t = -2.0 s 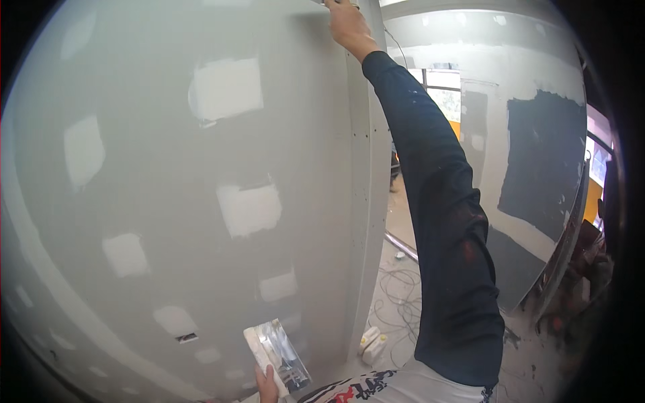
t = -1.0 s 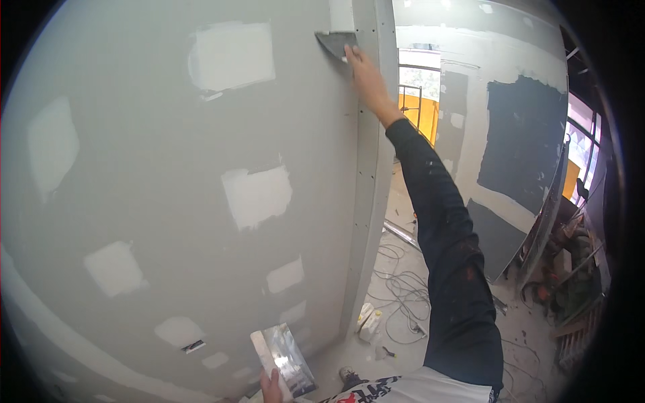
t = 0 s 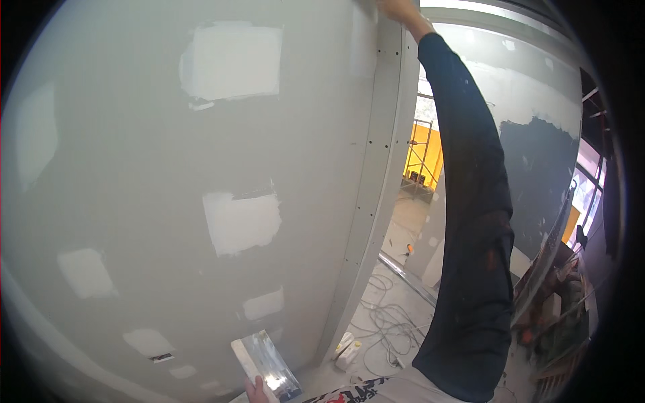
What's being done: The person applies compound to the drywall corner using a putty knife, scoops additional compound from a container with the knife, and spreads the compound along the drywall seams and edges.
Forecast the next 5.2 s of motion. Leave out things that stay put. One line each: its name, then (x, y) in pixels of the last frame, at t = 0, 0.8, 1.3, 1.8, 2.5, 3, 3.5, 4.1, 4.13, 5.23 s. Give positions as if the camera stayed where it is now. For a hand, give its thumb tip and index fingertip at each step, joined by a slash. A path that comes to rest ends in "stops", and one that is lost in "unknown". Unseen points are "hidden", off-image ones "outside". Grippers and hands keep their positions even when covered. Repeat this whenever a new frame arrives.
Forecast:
putty knife with white handle: (376, 35) (361, 100) (309, 338) (386, 23) (389, 5) outside (357, 50) (375, 5) (377, 8) (349, 311)
wide steel taping blade with white grip: (266, 367) (267, 369) (295, 315) (290, 339) (295, 343) (293, 343) (292, 341) (286, 343) (288, 344) (266, 300)
left hand: (258, 377)/(258, 373) (254, 377)/(253, 369) (284, 332)/(298, 328) (270, 347)/(282, 341) (277, 350)/(283, 344) (274, 351)/(279, 346) (272, 345)/(280, 341) (269, 350)/(276, 345) (271, 350)/(278, 345) (249, 311)/(247, 299)
right hand: outside (380, 129)/(367, 93) (354, 345)/(314, 333) (407, 57)/(394, 26) outside outside (378, 77)/(363, 52) (381, 11)/outside (384, 17)/(372, 1) (357, 325)/(351, 314)

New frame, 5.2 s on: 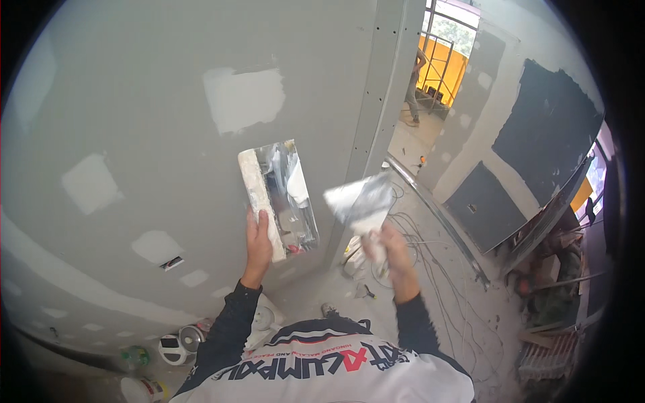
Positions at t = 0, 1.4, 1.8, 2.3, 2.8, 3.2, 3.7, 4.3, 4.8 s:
putty knife with white handle: (365, 212) outside (365, 36) hidden hidden hidden outside (364, 73) (318, 257)
wide steel taping blade with white grip: (279, 199) (285, 258) (284, 261) (286, 256) (283, 247) (277, 244) (277, 258) (292, 262) (285, 260)
left hand: (261, 212)/(260, 201) (270, 269)/(267, 260) (270, 270)/(270, 263) (271, 267)/(271, 258) (268, 257)/(267, 250) (262, 253)/(262, 245) (264, 264)/(266, 258) (273, 267)/(278, 263) (268, 263)/(282, 259)
right hand: (373, 228)/(367, 215) outside (382, 66)/(377, 30) unknown

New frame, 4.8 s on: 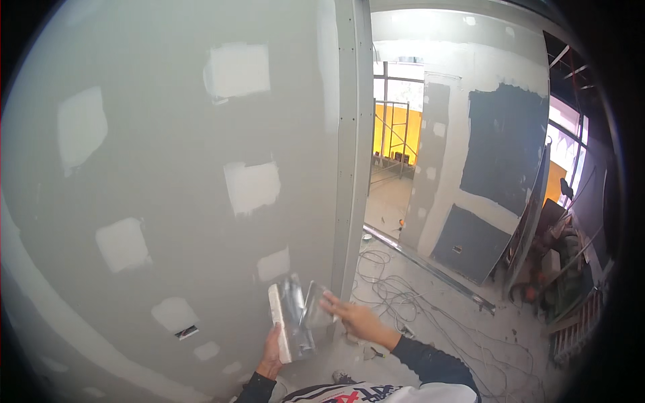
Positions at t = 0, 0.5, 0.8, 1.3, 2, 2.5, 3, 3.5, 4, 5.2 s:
putty knife with white handle: (319, 307) (352, 23) outside outside (346, 68) (332, 142) (317, 177) (309, 244) (327, 22) (316, 225)
wide steel taping blade with white grip: (291, 319) (283, 330) (292, 326) (300, 325) (298, 336) (288, 337) (291, 323) (270, 293) (273, 316) (272, 334)
left hand: (277, 323)/(289, 320) (270, 338)/(275, 333) (280, 335)/(283, 329) (285, 333)/(288, 328) (281, 341)/(286, 337) (273, 342)/(278, 340) (277, 327)/(284, 324) (261, 298)/(272, 297) (261, 323)/(271, 317) (265, 340)/(272, 338)
right hand: (350, 318)/(326, 299) (355, 37)/(346, 16) (339, 2)/(337, 1) (339, 8)/(337, 7) (358, 87)/(348, 67) (343, 164)/(340, 137) (336, 203)/(324, 178) (341, 252)/(317, 236) (332, 27)/(324, 15) (334, 242)/(322, 222)

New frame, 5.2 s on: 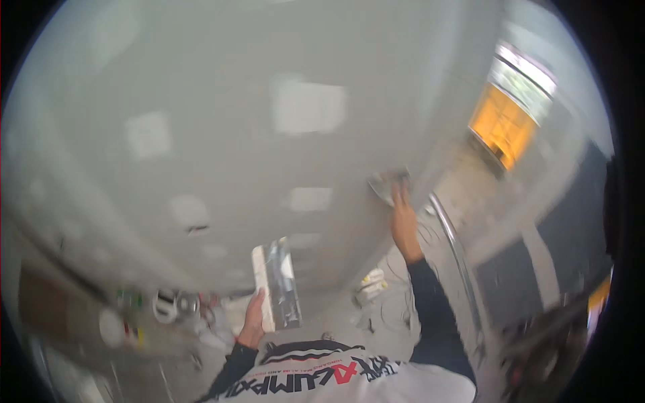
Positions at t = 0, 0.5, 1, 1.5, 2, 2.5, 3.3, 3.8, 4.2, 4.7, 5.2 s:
putty knife with white handle: (391, 187) (282, 238) (213, 268) (165, 258) (172, 238) (175, 220) (218, 206) (298, 169) (335, 192) (331, 176) (317, 164)
wide steel taping blade with white grip: (276, 285) (271, 311) (246, 309) (244, 299) (231, 280) (172, 259) (205, 221) (275, 185) (301, 180) (316, 175) (306, 165)
left hand: (265, 290)/(275, 288) (266, 320)/(263, 315) (247, 318)/(244, 316) (247, 305)/(245, 306) (234, 285)/(230, 288) (171, 265)/(168, 269) (203, 226)/(202, 223) (270, 187)/(271, 186) (297, 180)/(294, 180) (314, 179)/(309, 176) (301, 163)/(304, 165)
right hand: (401, 218)/(400, 188) (337, 287)/(326, 284) (220, 263)/(209, 264) (168, 252)/(165, 257) (177, 226)/(171, 233) (187, 221)/(177, 219) (229, 203)/(220, 202) (303, 177)/(299, 173) (338, 196)/(335, 193) (335, 183)/(332, 181) (325, 175)/(320, 165)

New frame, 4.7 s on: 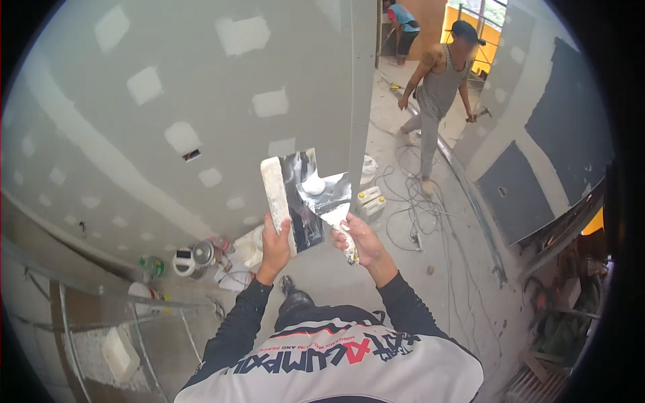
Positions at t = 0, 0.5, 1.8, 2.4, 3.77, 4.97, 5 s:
putty knife with white handle: (331, 203) (294, 169) outside (350, 9) hidden hidden hidden
wide steel taping blade with white grip: (292, 201) (275, 169) (284, 166) (281, 177) (293, 173) stops
left hand: (284, 219)/(277, 206) (259, 169)/(273, 168) (273, 172)/(274, 168) (269, 178)/(269, 177) (281, 176)/(281, 173) (277, 180)/(282, 180) (276, 181)/(281, 181)
right hand: (343, 223)/(334, 214) (317, 196)/(298, 172) outside (364, 30)/(356, 4) unknown

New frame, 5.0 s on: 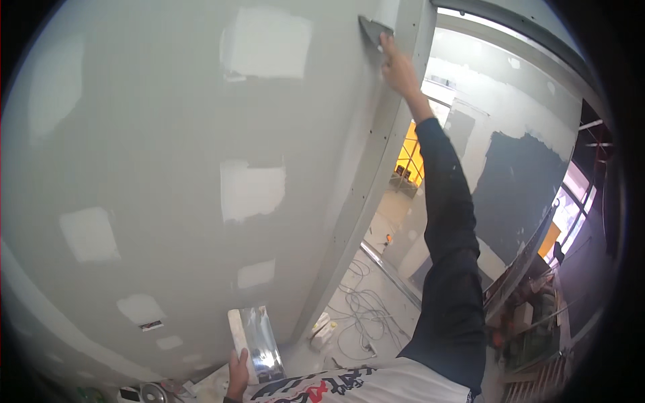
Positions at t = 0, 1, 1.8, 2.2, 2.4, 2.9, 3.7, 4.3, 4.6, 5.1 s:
putty knife with white handle: (377, 34) (319, 247) (326, 330) (338, 341) (318, 345) (349, 283) (307, 282) (338, 200) (319, 244) (301, 297)
wide steel taping blade with white grip: (256, 345) (272, 360) (299, 330) (273, 311) (285, 313) (278, 330) (253, 361) (252, 351) (247, 361) (247, 364)
left hand: (243, 350)/(244, 347) (260, 363)/(260, 358) (288, 330)/(297, 331) (263, 320)/(257, 310) (277, 325)/(271, 314) (269, 338)/(263, 329) (242, 367)/(238, 362) (241, 359)/(238, 353) (236, 367)/(231, 363) (237, 369)/(235, 366)
right hand: (389, 60)/(386, 30) (325, 267)/(323, 244) (345, 346)/(332, 332) (344, 361)/(339, 349) (333, 358)/(324, 351) (348, 308)/(346, 294) (314, 299)/(313, 280) (341, 225)/(347, 201) (326, 265)/(327, 245) (308, 314)/(304, 296)

